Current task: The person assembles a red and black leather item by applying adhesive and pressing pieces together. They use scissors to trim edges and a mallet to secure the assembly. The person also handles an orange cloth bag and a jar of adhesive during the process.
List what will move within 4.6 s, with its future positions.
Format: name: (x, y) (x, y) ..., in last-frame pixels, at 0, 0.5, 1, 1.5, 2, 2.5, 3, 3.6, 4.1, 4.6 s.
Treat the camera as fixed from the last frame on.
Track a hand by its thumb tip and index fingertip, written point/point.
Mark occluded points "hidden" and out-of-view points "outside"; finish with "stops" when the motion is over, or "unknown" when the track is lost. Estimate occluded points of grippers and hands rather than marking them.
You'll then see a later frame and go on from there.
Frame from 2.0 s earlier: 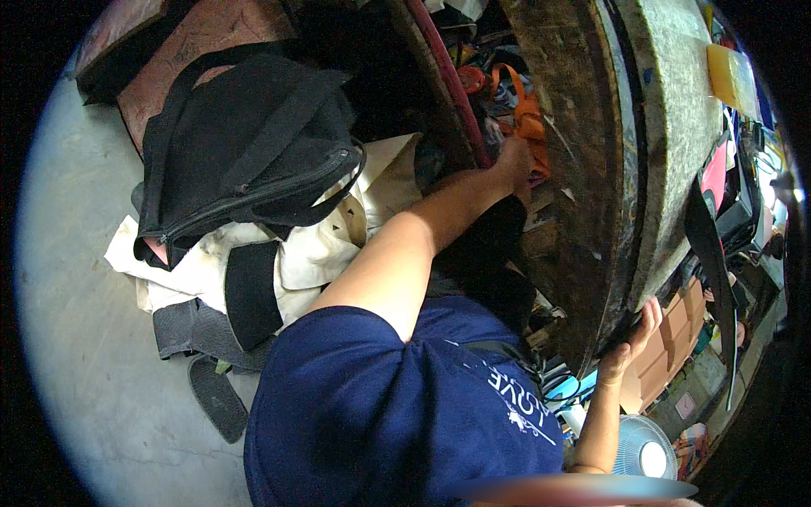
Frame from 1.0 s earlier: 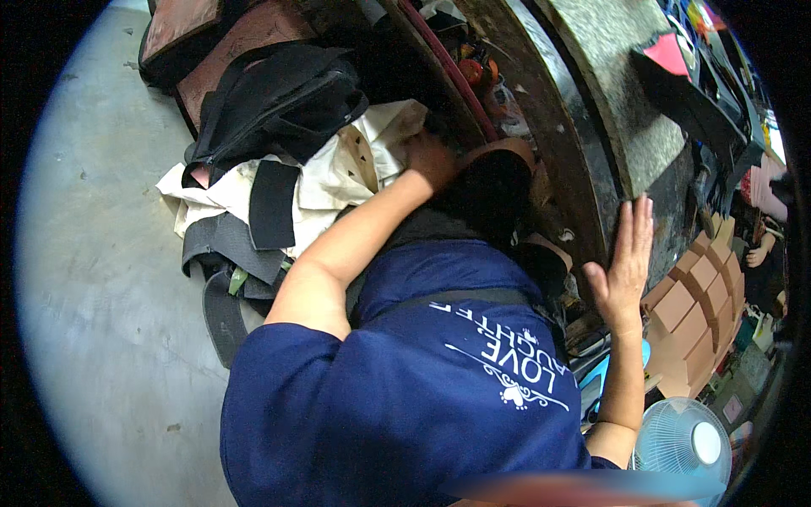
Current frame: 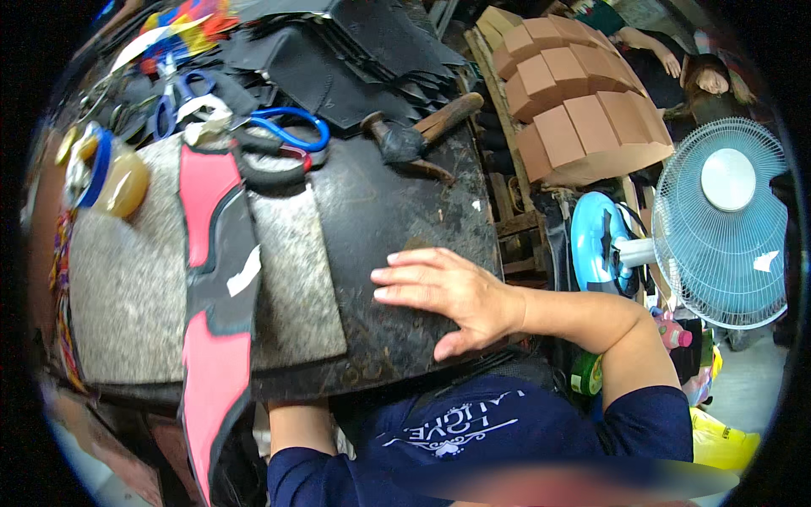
orange cloth bag: hidden hidden (259, 378) hidden (541, 419) (540, 405) (506, 321) (449, 350) (440, 350) (446, 346)
tied clear plastic bag of dark pieces: hidden hidden hidden hidden (521, 429) hidden hidden (423, 323) (445, 324) (450, 267)
folded white cloth: hidden hidden hidden outside (527, 318) hidden hidden (503, 293) stops
left hand: (289, 299)/(279, 292) (281, 326)/(274, 323) (230, 367)/(230, 342) outside outside/(334, 429) (472, 424)/(382, 351) (460, 353)/(443, 329) (350, 343)/(310, 283) (353, 339)/(309, 282) (420, 318)/(389, 295)
right hand: (434, 367)/(382, 292) (441, 363)/(386, 292) (441, 341)/(387, 279) outside/(408, 498) (634, 125)/(605, 89) (470, 332)/(451, 302) (478, 335)/(458, 310) (456, 284)/(393, 247) (450, 307)/(387, 270) (448, 245)/(411, 161)

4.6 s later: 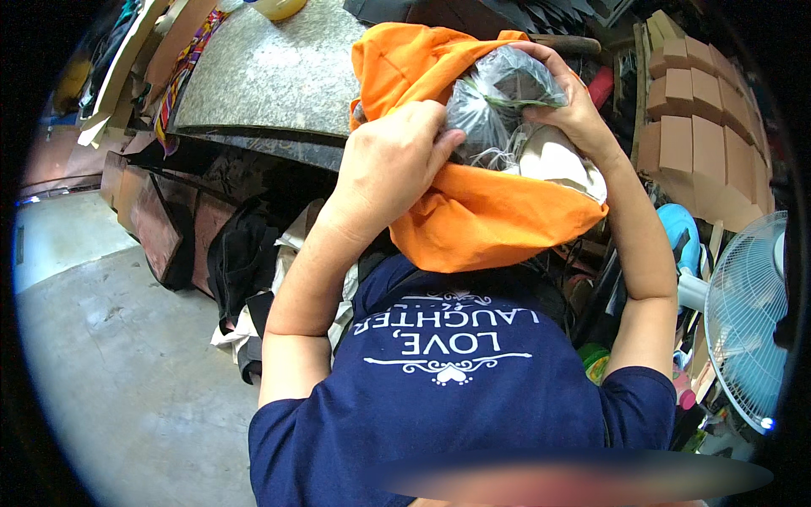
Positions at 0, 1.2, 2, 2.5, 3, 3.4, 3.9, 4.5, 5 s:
orange cloth bag: (475, 177) (464, 141) (472, 166) (469, 171) (450, 158) (479, 167) (481, 161) (503, 174) (491, 164)
tied clear plastic bag of dark pieces: (501, 101) (258, 67) (247, 50) stops
small black tapered piece: hidden hidden hidden (504, 108) (280, 57) stops
folded white cloth: (558, 160) (533, 159) (537, 177) (537, 177) (537, 177) (523, 155) (532, 165) (617, 169) (510, 177)
left hand: (466, 148)/(450, 114) (251, 51)/(240, 36) (470, 133)/(471, 93) (479, 128)/(479, 77) (261, 55)/(254, 37) (461, 131)/(454, 98) (418, 123)/(431, 65) (448, 175)/(472, 103) (447, 173)/(445, 88)
right hand: (518, 118)/(511, 46) (519, 104)/(507, 76) (511, 97)/(490, 71) (530, 114)/(524, 98) (553, 111)/(546, 93) (528, 190)/(529, 103) (547, 213)/(540, 131) (669, 154)/(682, 94) (547, 214)/(516, 123)

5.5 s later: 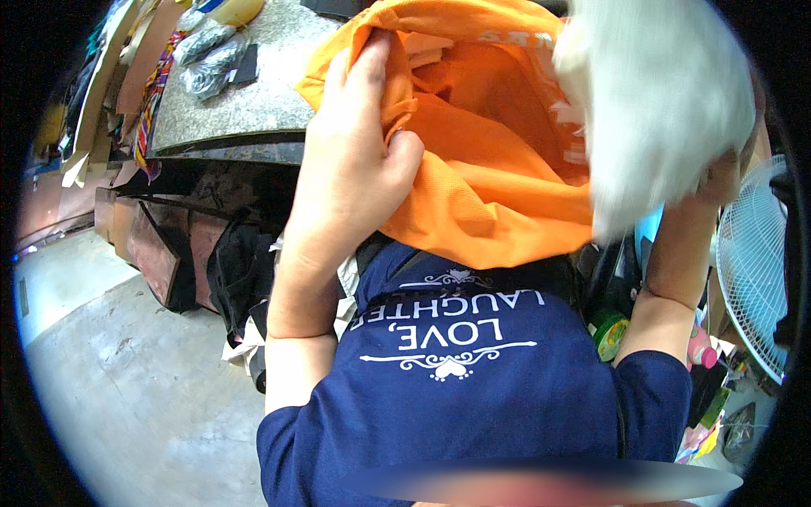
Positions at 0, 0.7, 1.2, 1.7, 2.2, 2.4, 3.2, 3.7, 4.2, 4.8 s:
orange cloth bag: (469, 139) (443, 93) (468, 124) (472, 134) (467, 135) (474, 137) (489, 178) (157, 327) (203, 296) (152, 294)
folded white cloth: (653, 108) (457, 188) (663, 93) (509, 163) (523, 170) (526, 181) hidden hidden hidden hidden
left hand: (394, 127)/(386, 38) (324, 107)/(325, 23) (338, 170)/(353, 63) (365, 223)/(358, 57) (350, 152)/(301, 52) (416, 163)/(316, 49) (426, 225)/(404, 187) (140, 346)/(134, 353) (226, 279)/(211, 283) (283, 92)/(261, 63)
right hand: (646, 130)/(614, 59) (475, 147)/(436, 113) (642, 69)/(594, 14) (489, 108)/(481, 82) (606, 128)/(607, 80) (610, 124)/(595, 101) (709, 135)/(681, 68) (430, 132)/(410, 90) (430, 134)/(406, 95) (386, 12)/outside

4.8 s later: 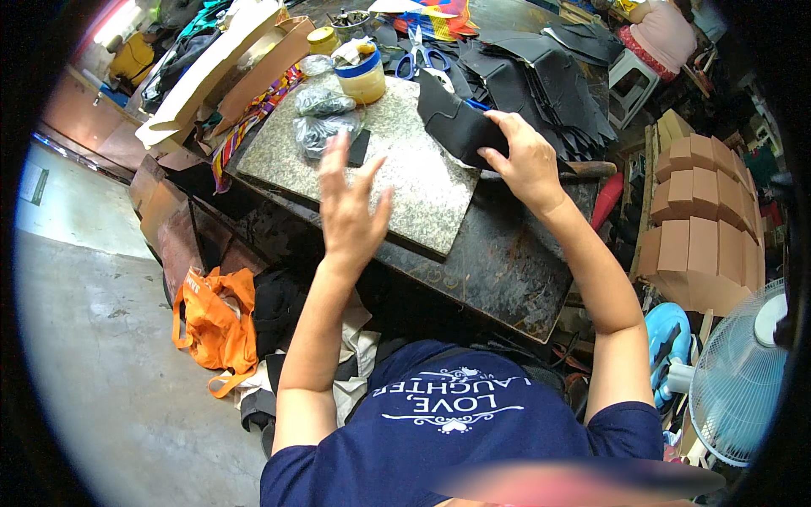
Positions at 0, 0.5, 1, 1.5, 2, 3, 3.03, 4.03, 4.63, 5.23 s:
red and black leather piece: (459, 124) (508, 63) hidden hidden hidden hidden hidden hidden hidden hidden
tied clear plastic bag of dark pieces: (324, 124) (324, 124) (324, 124) (319, 109) (300, 107) (290, 111) stops
small black tapered piece: (359, 148) (359, 148) (359, 148) (359, 148) (318, 147) (303, 144) stops
small glass jar of yellow adhesive: (324, 44) (324, 44) (324, 44) (324, 44) (324, 44) hidden hidden (419, 156) (405, 152) (418, 149)
yellow jar lid: (321, 34) (321, 34) (321, 34) (321, 34) (321, 34) hidden hidden (407, 141) (396, 136) (414, 135)
left hand: (384, 188)/(379, 156) (434, 181)/(416, 146) (442, 182)/(425, 155) (375, 134)/(354, 107) (322, 125)/(312, 96) outside outside (439, 140)/(423, 110) (434, 143)/(407, 105) (437, 145)/(418, 113)
right hand: (483, 151)/(489, 116) (547, 67)/(546, 55) (478, 67)/(473, 36) (392, 115)/(395, 76) (392, 129)/(390, 90) (383, 125)/(383, 87) (382, 125)/(385, 85) (403, 184)/(430, 127) (395, 185)/(422, 126) (423, 174)/(430, 120)

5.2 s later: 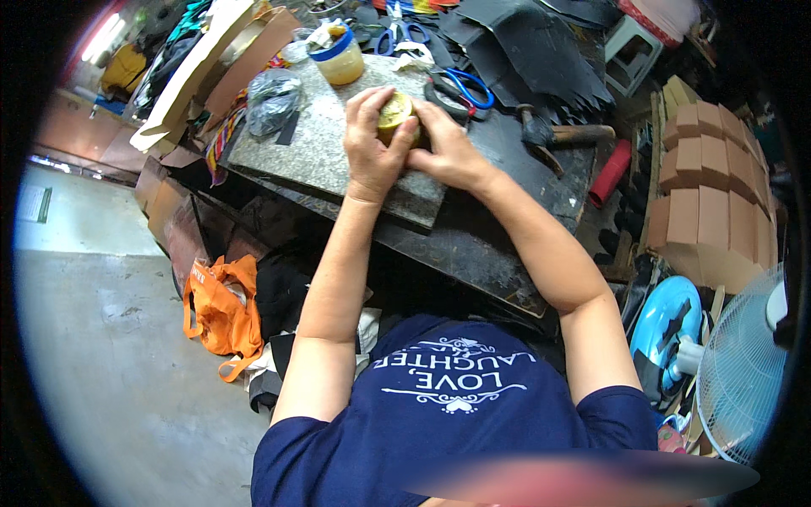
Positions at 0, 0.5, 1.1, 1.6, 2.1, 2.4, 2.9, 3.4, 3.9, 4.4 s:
small glass jar of yellow adhesive: (399, 124) (378, 117) (382, 110) (378, 111) (376, 108) (359, 101) (338, 102) (332, 106) stops
yellow jar lid: (394, 110) (373, 105) (374, 95) (369, 95) (366, 92) (348, 85) (329, 88) (319, 93) stops
shears with blue and black handles: (456, 91) (448, 97) (382, 58) stops
wooden-handled hammer: (559, 134) (559, 134) (559, 134) (559, 134) (555, 142) (539, 135) (438, 90) (401, 114) stops
left hand: (413, 119)/(390, 89) (401, 107)/(372, 90) (398, 106)/(366, 75) (386, 106)/(359, 75) (385, 111)/(354, 74) (367, 105)/(343, 68) (352, 101)/(321, 75) (338, 95)/(309, 83) stops
right hand: (404, 148)/(407, 95) (473, 108)/(463, 87) (407, 72)/(401, 54) (450, 240)/(427, 201) (566, 160)/(567, 129) (532, 151)/(541, 135) (438, 100)/(448, 82) (462, 106)/(459, 74) (465, 338)/(439, 320) (459, 137)/(463, 100)

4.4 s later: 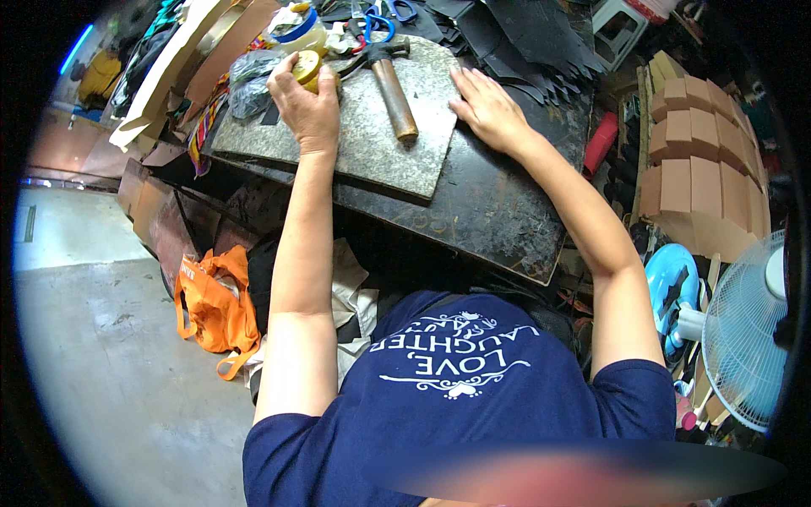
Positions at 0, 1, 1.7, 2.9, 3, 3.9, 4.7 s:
small glass jar of yellow adhesive: (316, 77) (290, 91) (408, 80) (403, 89) (405, 90) (399, 88) (389, 89)
yellow jar lid: (304, 66) (271, 85) (402, 66) (381, 66) (382, 67) (382, 67) (336, 27)
wooden-handled hammer: (390, 86) (390, 86) (390, 86) (390, 86) (390, 86) (314, 77) (288, 88)
left hand: (328, 67)/(294, 55) (295, 73)/(260, 80) (420, 76)/(400, 50) (382, 78)/(342, 48) (392, 90)/(362, 54) (309, 99)/(300, 80) (328, 39)/(337, 10)
right hand: (451, 108)/(453, 71) (405, 175)/(398, 115) (451, 293)/(426, 229) (385, 121)/(407, 48) (398, 116)/(406, 54) (394, 116)/(407, 55) (389, 119)/(401, 54)

